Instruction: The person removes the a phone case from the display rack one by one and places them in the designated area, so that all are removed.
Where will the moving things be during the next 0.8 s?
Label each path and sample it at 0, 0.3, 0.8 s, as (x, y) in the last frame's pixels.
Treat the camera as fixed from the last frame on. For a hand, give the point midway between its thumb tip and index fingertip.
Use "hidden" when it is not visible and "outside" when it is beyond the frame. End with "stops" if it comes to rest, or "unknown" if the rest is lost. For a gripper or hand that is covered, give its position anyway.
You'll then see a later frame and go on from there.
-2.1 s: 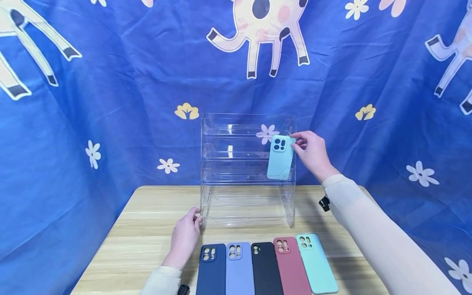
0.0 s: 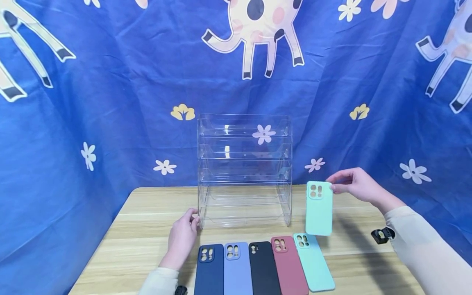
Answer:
mint green phone case: (319, 208) (332, 226) (339, 251)
right hand: (318, 186) (328, 202) (329, 225)

